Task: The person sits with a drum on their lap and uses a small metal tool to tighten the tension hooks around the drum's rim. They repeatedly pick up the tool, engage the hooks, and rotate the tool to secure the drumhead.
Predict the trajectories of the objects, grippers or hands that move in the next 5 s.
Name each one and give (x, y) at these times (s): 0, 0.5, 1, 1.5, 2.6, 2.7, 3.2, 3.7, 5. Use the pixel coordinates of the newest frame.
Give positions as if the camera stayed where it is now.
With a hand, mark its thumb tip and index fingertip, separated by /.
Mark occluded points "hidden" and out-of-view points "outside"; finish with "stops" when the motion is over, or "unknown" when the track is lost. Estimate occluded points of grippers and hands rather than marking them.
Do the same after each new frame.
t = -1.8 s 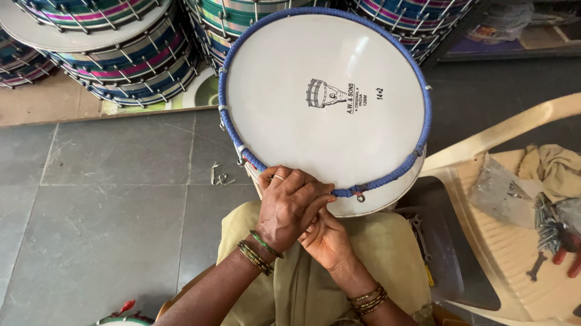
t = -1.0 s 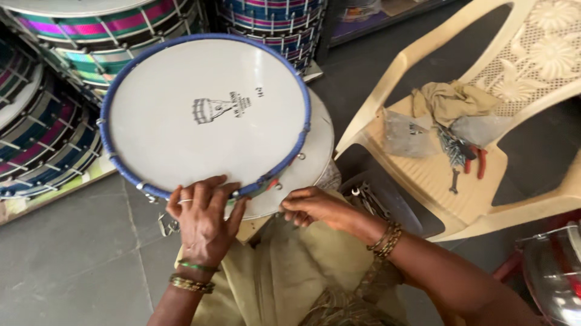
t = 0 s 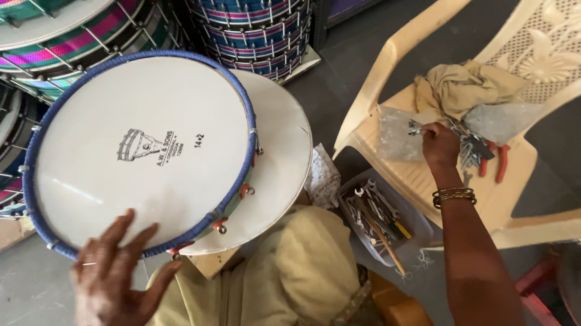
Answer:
blue-rimmed drum with white head: (141, 156) (141, 158) (142, 154) (137, 155) (120, 155) stops
metal tension hook bolt: hidden hidden hidden (418, 133) (237, 252) (236, 249) (201, 256) (135, 235) (78, 230)
left hand: (178, 269)/(148, 231) (204, 227)/(190, 207) (203, 225)/(189, 203) (193, 230)/(181, 208) (230, 285)/(235, 274) (228, 284)/(234, 270) (196, 270)/(193, 263) (135, 241)/(143, 229) (84, 230)/(89, 224)
right hand: (427, 131)/(423, 130) (414, 133)/(413, 130) (413, 131)/(418, 133) (427, 128)/(429, 132) (250, 244)/(246, 237) (249, 239)/(245, 232) (218, 252)/(207, 251) (167, 225)/(161, 214) (146, 256)/(94, 238)

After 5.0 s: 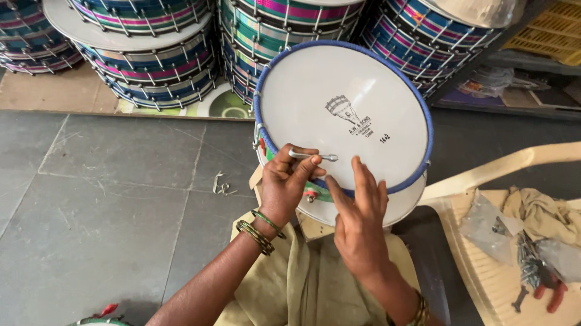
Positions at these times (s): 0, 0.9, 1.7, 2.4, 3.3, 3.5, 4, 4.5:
metal tension hook bolt: (311, 156) (332, 166) (327, 168) (325, 165) (325, 170) (322, 171) (335, 163) (323, 168)
left hand: (319, 158)/(319, 156) (330, 172)/(330, 167) (333, 172)/(331, 169) (331, 170)/(326, 169) (334, 174)/(326, 172) (333, 171)/(322, 172) (335, 173)/(342, 159) (337, 176)/(339, 166)
right hand: (347, 203)/(336, 169) (351, 184)/(339, 188) (351, 184)/(343, 186) (348, 182)/(337, 182) (354, 186)/(345, 179) (350, 186)/(336, 184) (350, 188)/(342, 187) (346, 194)/(343, 189)

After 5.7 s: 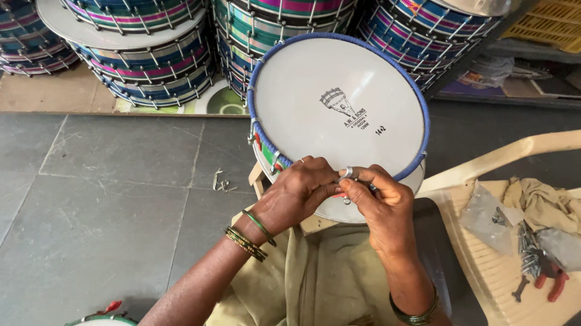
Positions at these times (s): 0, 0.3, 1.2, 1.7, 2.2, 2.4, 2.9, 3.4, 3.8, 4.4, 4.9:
blue-rimmed drum with white head: (339, 112) (336, 112) (335, 112) (338, 113) (341, 111) (341, 111) (345, 111) (344, 114) (356, 112) (357, 112) (360, 108)
metal tension hook bolt: (349, 176) (339, 184) (324, 185) (315, 207) (308, 226) (307, 212) hidden hidden hidden hidden hidden
left hand: (341, 191)/(340, 183) (308, 178)/(315, 167) (314, 190)/(319, 172) (323, 188)/(325, 175) (326, 188)/(330, 175) (326, 186)/(329, 173) (335, 187)/(336, 177) (370, 192)/(360, 189) (373, 190)/(367, 185) stops
right hand: (347, 184)/(346, 174) (346, 190)/(347, 180) (323, 195)/(322, 188) (324, 199)/(324, 190) (310, 228)/(304, 220) (312, 213)/(307, 211) (327, 206)/(321, 201) (339, 216)/(335, 208) (341, 211)/(336, 201) (345, 202)/(332, 194) (344, 202)/(335, 194)

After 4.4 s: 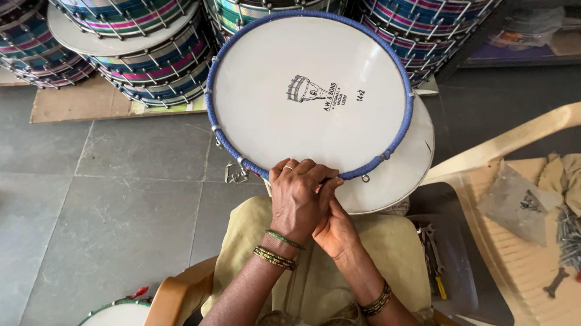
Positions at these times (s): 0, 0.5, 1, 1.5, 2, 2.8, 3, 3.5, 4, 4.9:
blue-rimmed drum with white head: (310, 99) (312, 94) (314, 96) (312, 100) (310, 99) (314, 97) (314, 96) (312, 98) (309, 97) (323, 108)
right hand: (333, 192)/(319, 185) (332, 192)/(321, 185) (338, 189)/(319, 190) (333, 191)/(318, 187) (333, 191)/(320, 185) (332, 194)/(320, 187) (333, 197)/(320, 192) (336, 197)/(322, 190) (335, 197)/(322, 189) (322, 181)/(331, 166)

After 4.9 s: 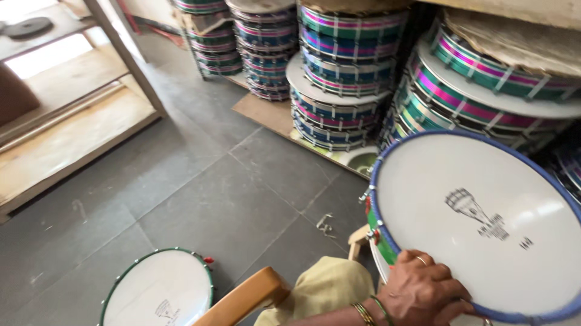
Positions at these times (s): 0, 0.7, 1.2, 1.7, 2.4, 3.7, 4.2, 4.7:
blue-rimmed drum with white head: (481, 226) (448, 199) (454, 205) (458, 196) (456, 213) (458, 210) (478, 224) (494, 219)
left hand: (467, 310)/(458, 302) (395, 235)/(403, 223) (442, 277)/(446, 274) (442, 280)/(447, 279) (456, 293)/(457, 290) (454, 289)/(454, 286) (458, 307)/(451, 299) (469, 303)/(462, 295)
right hand: (420, 287)/(439, 280) (422, 242)/(435, 253) (426, 245)/(434, 253) (423, 252)/(437, 238) (410, 283)/(428, 259) (410, 264)/(425, 253) (412, 264)/(399, 249) (454, 321)/(431, 308)

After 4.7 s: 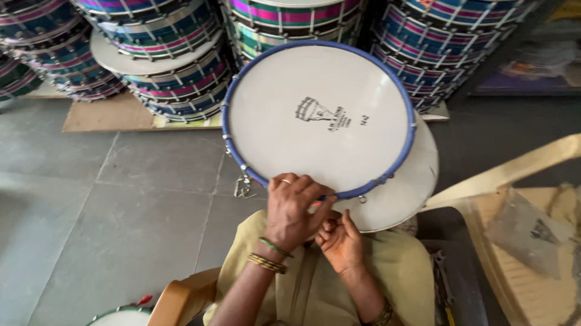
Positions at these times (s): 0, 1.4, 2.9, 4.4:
blue-rimmed drum with white head: (319, 121) (311, 134) (318, 135) (314, 130)
metal tension hook bolt: hidden hidden outside (331, 130)
left hand: (333, 198)/(326, 195) (333, 215)/(334, 206) (336, 214)/(333, 204) (342, 142)/(340, 146)
right hand: (349, 210)/(331, 212) outside outside (332, 157)/(341, 154)

